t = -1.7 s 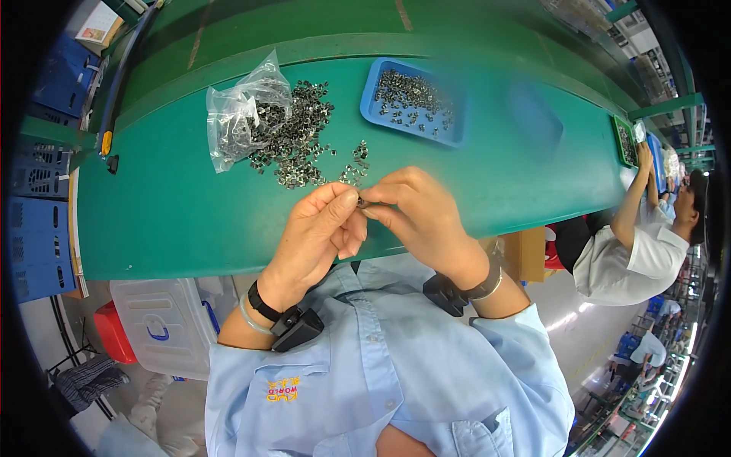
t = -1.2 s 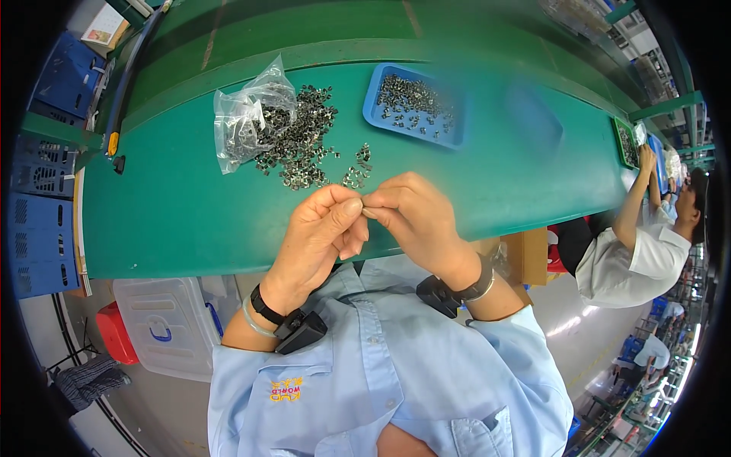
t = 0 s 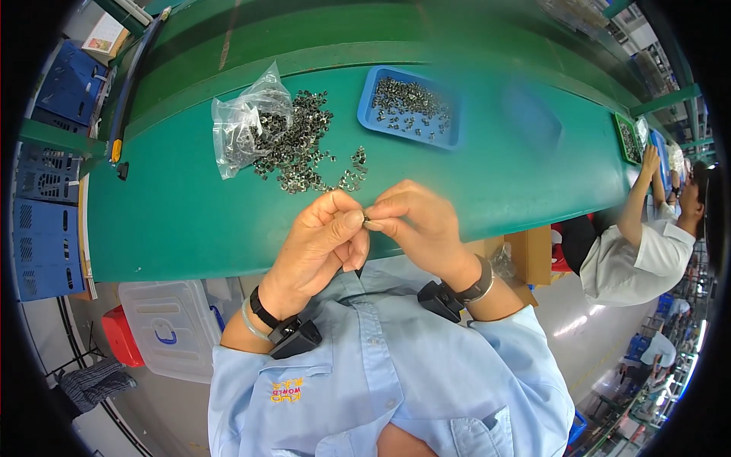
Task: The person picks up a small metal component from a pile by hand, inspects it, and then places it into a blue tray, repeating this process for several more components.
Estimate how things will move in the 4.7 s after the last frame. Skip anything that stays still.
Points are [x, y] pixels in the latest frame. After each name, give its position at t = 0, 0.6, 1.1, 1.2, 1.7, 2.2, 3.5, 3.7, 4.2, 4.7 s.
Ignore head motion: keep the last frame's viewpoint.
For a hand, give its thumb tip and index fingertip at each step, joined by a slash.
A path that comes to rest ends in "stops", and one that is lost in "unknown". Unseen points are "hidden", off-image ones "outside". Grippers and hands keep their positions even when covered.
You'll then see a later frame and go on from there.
small metal component: hidden hidden hidden hidden [392, 176] [392, 174] [362, 194] [361, 196] stops
left hand: [352, 208]/[359, 222] [354, 200]/[361, 214] [312, 195]/[326, 193] [305, 202]/[318, 199] [309, 203]/[321, 202] [351, 200]/[362, 201] [347, 191]/[359, 191] [350, 193]/[359, 195] [348, 197]/[353, 202] [345, 192]/[351, 201]
right hand: [370, 222]/[374, 212] [370, 215]/[375, 207] [428, 120]/[427, 109] [414, 131]/[408, 118] [425, 169]/[415, 159] [398, 188]/[395, 160] [370, 200]/[371, 188] [371, 203]/[371, 192] [367, 210]/[369, 201] [365, 207]/[368, 197]

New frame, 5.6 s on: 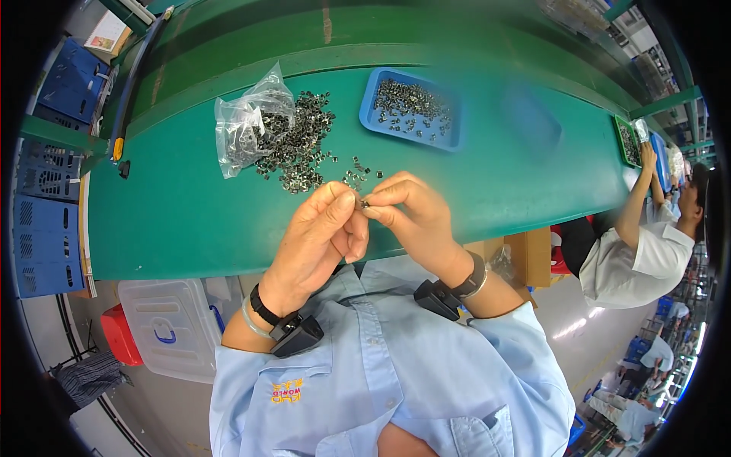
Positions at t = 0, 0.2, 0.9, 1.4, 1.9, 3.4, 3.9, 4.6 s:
small metal component: [364, 203] [365, 205] [385, 156] hidden hidden hidden hidden hidden
small metal component: hidden hidden hidden [391, 176] [399, 186] [362, 222] [354, 231] [353, 230]
left hand: [347, 194]/[355, 207] [349, 197]/[357, 208] [353, 167]/[366, 175] [323, 199]/[335, 199] [381, 187]/[388, 191] [350, 219]/[355, 226] [340, 227]/[346, 233] [338, 226]/[346, 231]
right hand: [366, 212]/[373, 205] [367, 214]/[374, 206] [388, 168]/[396, 161] [407, 180]/[403, 170] [408, 192]/[412, 180] [367, 230]/[372, 222] [358, 236]/[364, 230] [356, 234]/[362, 226]

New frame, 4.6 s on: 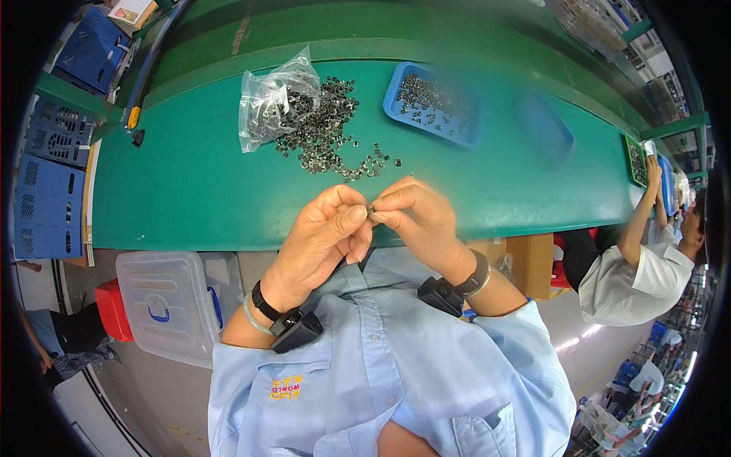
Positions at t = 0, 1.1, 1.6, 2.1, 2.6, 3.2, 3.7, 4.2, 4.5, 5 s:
small metal component: [411, 175] [400, 187] [369, 191] [366, 198] [370, 203] [370, 205] [368, 204] [366, 203] [369, 204] hidden
left hand: [356, 204]/[363, 211] [360, 189]/[367, 193] [358, 187]/[369, 199] [352, 191]/[363, 197] [359, 194]/[362, 202] [354, 195]/[365, 202] [357, 196]/[362, 203] [354, 195]/[361, 203] [358, 196]/[364, 203] [336, 191]/[346, 191]
right hand: [372, 216]/[380, 208] [408, 192]/[409, 182] [375, 201]/[377, 190] [372, 203]/[375, 193] [374, 209]/[377, 199] [374, 211]/[378, 201] [371, 209]/[375, 203] [368, 211]/[376, 204] [374, 211]/[379, 206] [423, 152]/[431, 146]

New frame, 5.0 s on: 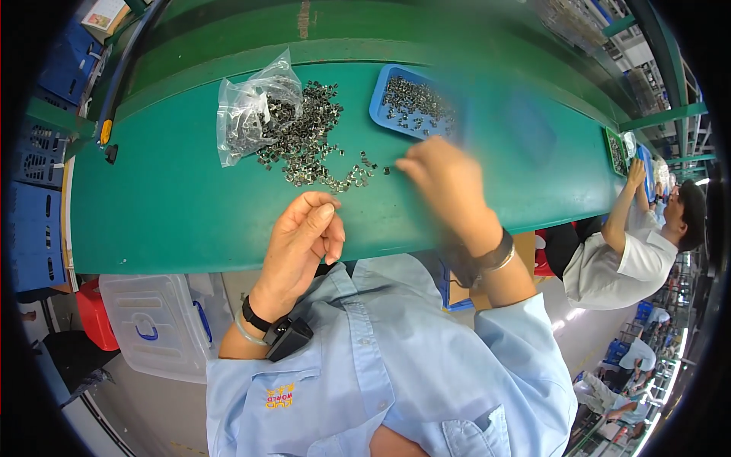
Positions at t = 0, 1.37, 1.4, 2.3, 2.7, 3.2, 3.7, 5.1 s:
small metal component: [386, 170] [388, 184] [390, 186] [382, 197] [350, 192] [385, 186] [385, 200] [379, 185]
left hand: [325, 206]/[335, 204] [376, 184]/[381, 190] [374, 183]/[379, 189] [371, 190]/[376, 202] [342, 179]/[354, 199] [229, 246]/[265, 239] unknown
right hand: [411, 159]/[418, 152] [399, 182]/[401, 180] [400, 180]/[402, 179] [387, 198]/[394, 196] [359, 195]/[365, 190] [392, 191]/[398, 188] [394, 206]/[399, 203] [388, 186]/[382, 182]

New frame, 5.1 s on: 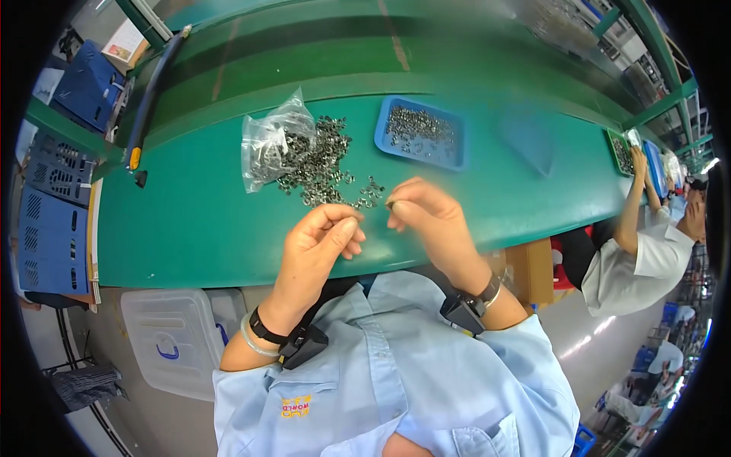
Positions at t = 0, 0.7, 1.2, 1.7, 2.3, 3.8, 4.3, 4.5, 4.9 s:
small metal component: [389, 206] [377, 227] [375, 230] [371, 235] [376, 241] [376, 238] [378, 240] [381, 244] hidden
left hand: [349, 221]/[357, 217] [365, 220]/[376, 229] [361, 225]/[373, 233] [359, 229]/[370, 233] [364, 233]/[369, 237] [361, 229]/[367, 238] [364, 229]/[372, 242] [370, 232]/[375, 244] [353, 229]/[360, 229]
right hand: [398, 207]/[392, 204] [382, 233]/[383, 220] [380, 237]/[383, 226] [378, 242]/[380, 232] [378, 246]/[382, 236] [377, 242]/[380, 236] [380, 245]/[384, 238] [382, 246]/[387, 241] [452, 147]/[450, 137]

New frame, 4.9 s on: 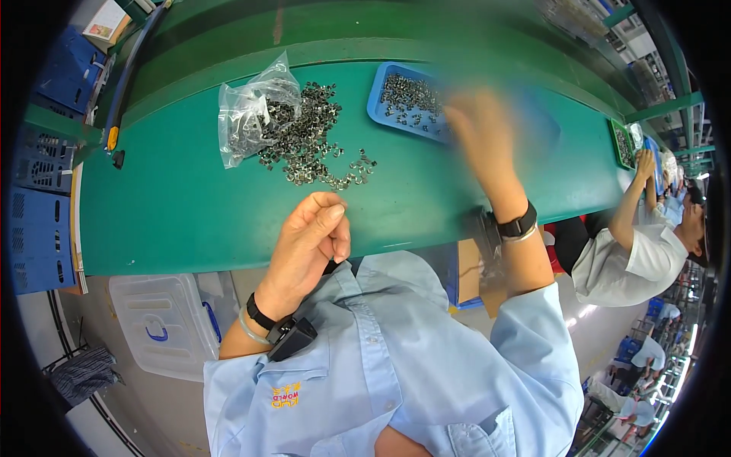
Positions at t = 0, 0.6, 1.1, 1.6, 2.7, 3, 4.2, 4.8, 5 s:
small metal component: hidden [375, 173] [367, 204] [362, 208] [370, 210] [369, 202] [369, 205] [368, 219] [367, 220]
left hand: [335, 206]/[343, 206] [350, 206]/[357, 206] [356, 202]/[366, 205] [350, 202]/[363, 208] [357, 207]/[367, 211] [356, 196]/[363, 203] [357, 198]/[359, 203] [352, 209]/[358, 216] [354, 209]/[358, 217]
right hand: [449, 118]/[448, 107] [383, 179]/[383, 168] [369, 219]/[365, 199] [371, 216]/[373, 204] [375, 216]/[380, 207] [375, 209]/[378, 200] [375, 209]/[377, 200] [371, 222]/[377, 214] [370, 222]/[376, 216]

